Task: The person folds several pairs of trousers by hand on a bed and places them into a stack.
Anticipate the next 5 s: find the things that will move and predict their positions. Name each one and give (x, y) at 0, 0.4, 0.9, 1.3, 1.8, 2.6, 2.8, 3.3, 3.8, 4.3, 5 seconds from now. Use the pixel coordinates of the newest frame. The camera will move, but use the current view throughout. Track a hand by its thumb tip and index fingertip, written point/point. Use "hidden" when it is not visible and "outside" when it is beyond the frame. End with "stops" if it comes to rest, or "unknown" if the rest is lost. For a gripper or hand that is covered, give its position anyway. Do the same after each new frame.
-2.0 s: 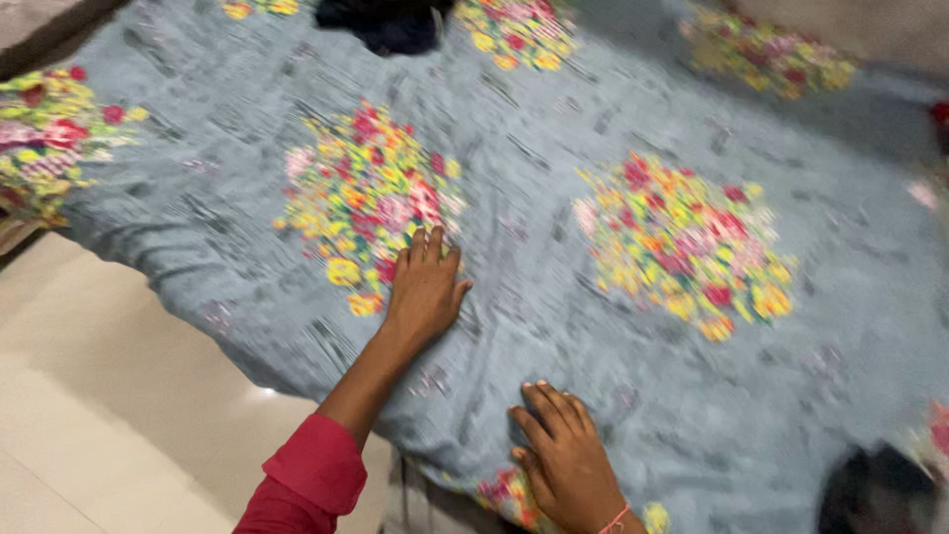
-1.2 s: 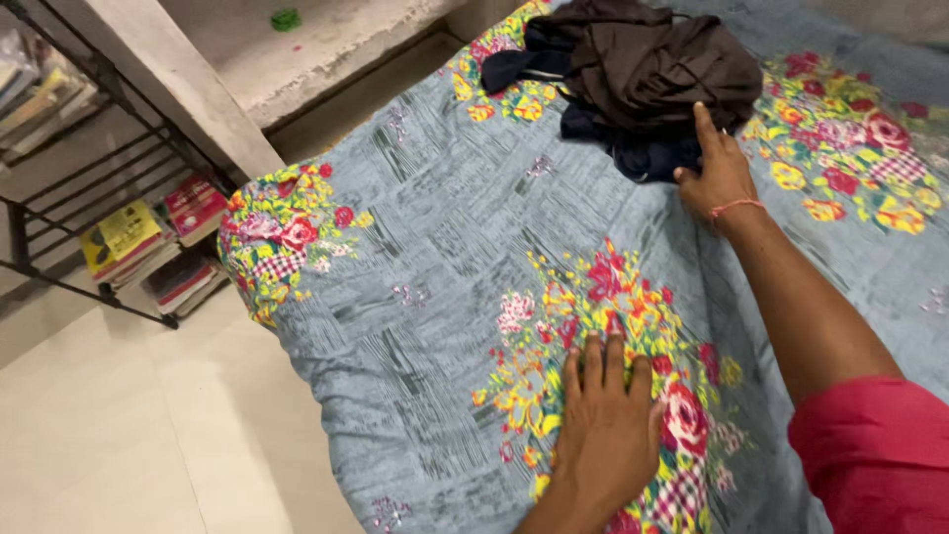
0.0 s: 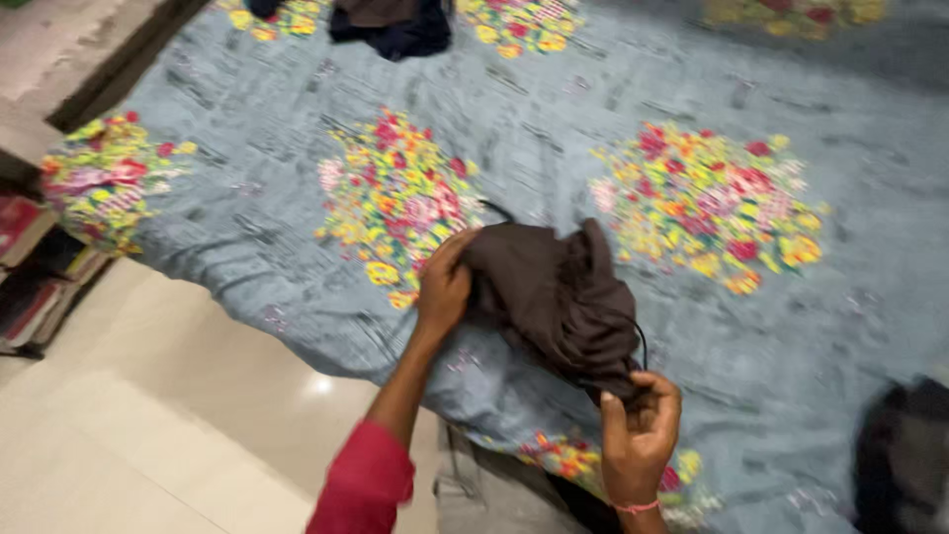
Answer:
dark brown drawstring trousers: (556, 297) outside outside hidden (643, 435) (654, 442) outside hidden (811, 442) (737, 407) (628, 385)
left hand: (467, 262)/(470, 232) (470, 273)/(463, 234) (448, 307)/(457, 293) (292, 378)/(247, 384) (537, 489)/(570, 441) (528, 340)/(523, 332) (500, 331)/(501, 301) (581, 414)/(540, 426) (614, 324)/(615, 268) (471, 419)/(447, 385) (392, 375)/(335, 332)
right hand: (608, 397)/(635, 379) outside (827, 488)/outside outside (783, 414)/(850, 392) (757, 344)/(751, 303) (866, 351)/(937, 343) outside (787, 389)/(847, 342) (753, 467)/(756, 460) (521, 294)/(523, 287)

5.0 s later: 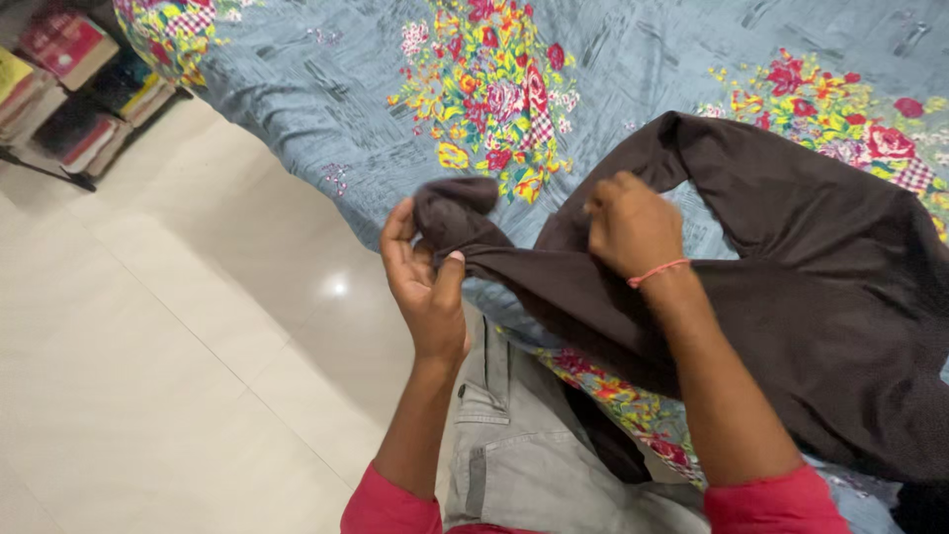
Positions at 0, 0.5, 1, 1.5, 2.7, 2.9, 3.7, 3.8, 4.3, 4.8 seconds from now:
dark brown drawstring trousers: (756, 282) (769, 271) (822, 286) (781, 260) (775, 268) (776, 267) (714, 207) (727, 203) (729, 207) (729, 198)
left hand: (460, 257)/(410, 201) (513, 262)/(496, 222) (528, 173)/(542, 131) (491, 81)/outside (609, 182)/(613, 159) (604, 180)/(598, 171) (475, 64)/(412, 32) (472, 63)/(433, 29) (446, 58)/(413, 38) (424, 65)/(369, 43)
right hand: (594, 211)/(598, 205) (646, 189)/(649, 179) (688, 189)/(715, 174) (614, 197)/(624, 146) (699, 215)/(699, 222) (692, 216)/(694, 225) stops

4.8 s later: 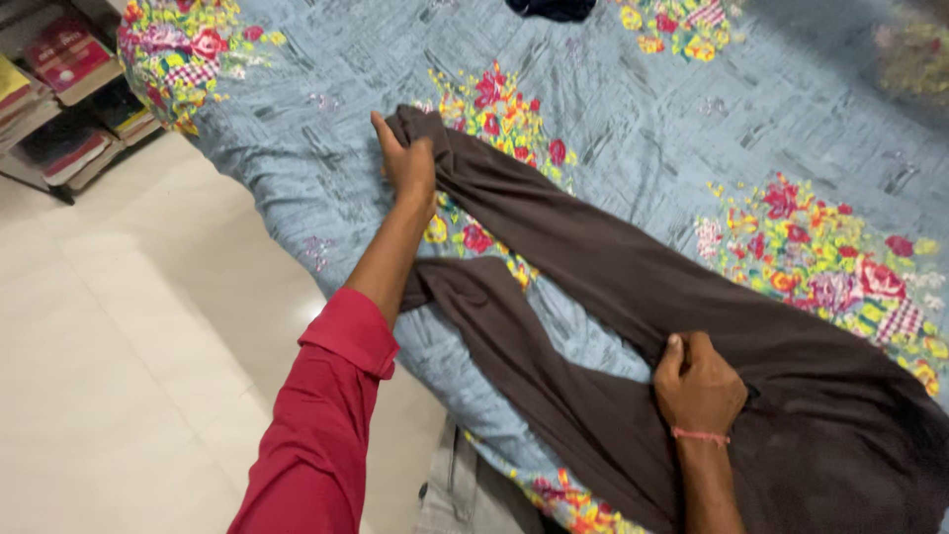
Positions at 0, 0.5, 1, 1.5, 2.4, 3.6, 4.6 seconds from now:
dark brown drawstring trousers: (719, 326) (759, 409) (716, 437) (719, 440) (741, 433) (746, 468) (679, 326)
left hand: (426, 150)/(376, 122) (492, 348)/(498, 313) (410, 318)/(425, 306) (421, 247)/(382, 240) (364, 265)/(365, 243) (531, 503)/(579, 488) (588, 274)/(600, 244)
right hand: (676, 337)/(682, 347) (657, 377)/(672, 351) (599, 447)/(617, 421) (592, 450)/(613, 401) (619, 473)/(624, 477) outside (862, 435)/(916, 408)

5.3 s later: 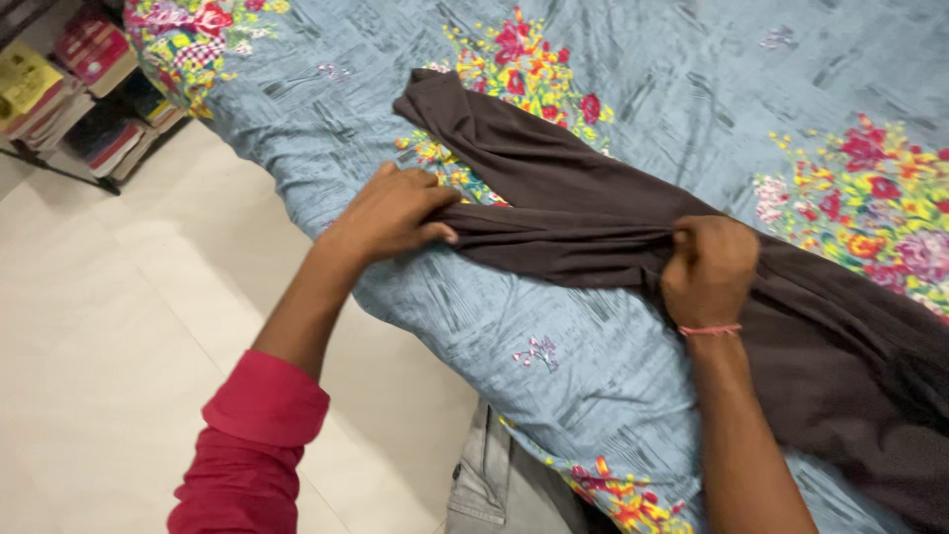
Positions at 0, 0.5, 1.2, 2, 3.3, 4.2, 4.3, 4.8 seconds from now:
dark brown drawstring trousers: (660, 245) (651, 214) (701, 266) (722, 278) (728, 437) (755, 452) (741, 415) (679, 357)
left hand: (453, 237)/(452, 203) (415, 73)/(402, 62) (692, 412)/(719, 385) (800, 451)/(826, 399) outside (625, 383)/(673, 340) (592, 354)/(656, 323) (661, 417)/(599, 348)
right hand: (681, 234)/(681, 226) (712, 171)/(715, 160) outside outside outside outside outside (817, 450)/(909, 434)

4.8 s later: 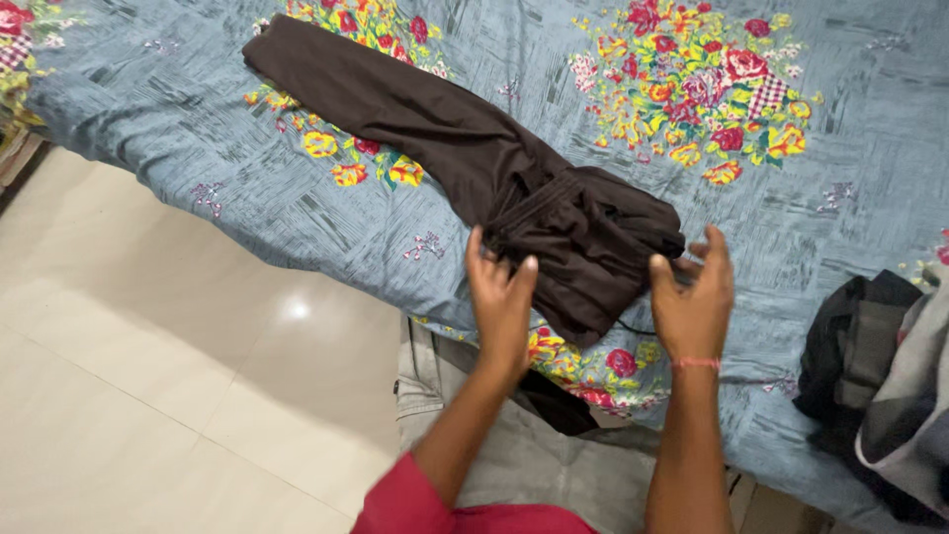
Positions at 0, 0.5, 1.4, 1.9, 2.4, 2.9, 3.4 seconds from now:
dark brown drawstring trousers: (541, 215) (556, 213) (545, 237) (516, 220) (518, 214) (549, 213) (586, 246)
left hand: (534, 263)/(479, 228) (606, 336)/(600, 315) (521, 260)/(510, 251) (473, 229)/(446, 202) (417, 119)/(382, 96) (560, 260)/(593, 231) (534, 234)/(519, 195)
right hand: (655, 259)/(711, 226) (677, 244)/(692, 231) (612, 160)/(633, 141) (536, 242)/(544, 192) (539, 238)/(546, 190) (554, 244)/(561, 218) (654, 270)/(696, 250)

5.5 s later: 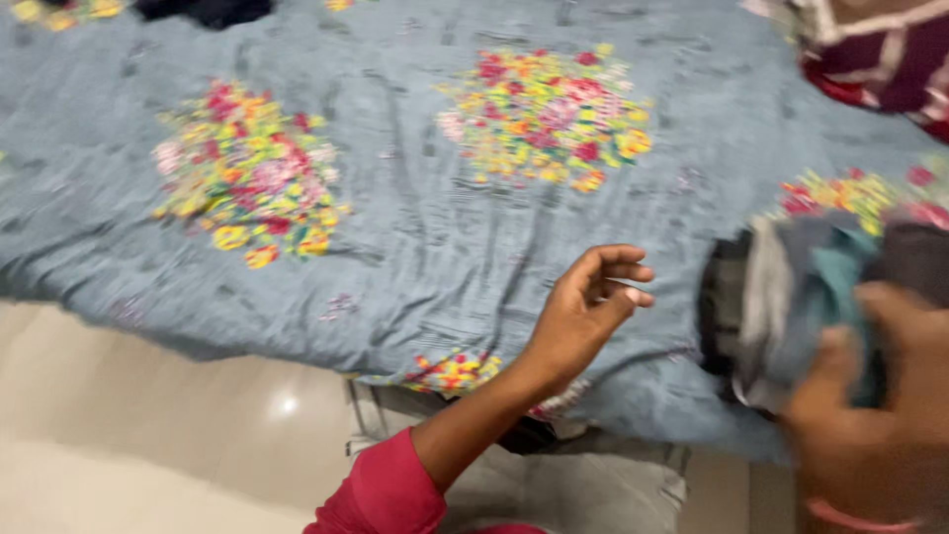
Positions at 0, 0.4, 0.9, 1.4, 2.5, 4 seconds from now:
navy trousers with white piping: (208, 12) (208, 12) (208, 12) outside (401, 157) (473, 301)
left hand: (638, 293)/(643, 255) (344, 214)/(337, 188) (303, 196)/(283, 176) (320, 213)/(295, 192) (372, 237)/(360, 202) (481, 455)/(486, 418)
right hand: (828, 349)/(884, 317) (414, 284)/(400, 248) (322, 80)/(323, 61) (283, 45)/(287, 30) (494, 308)/(509, 263) (632, 349)/(660, 288)

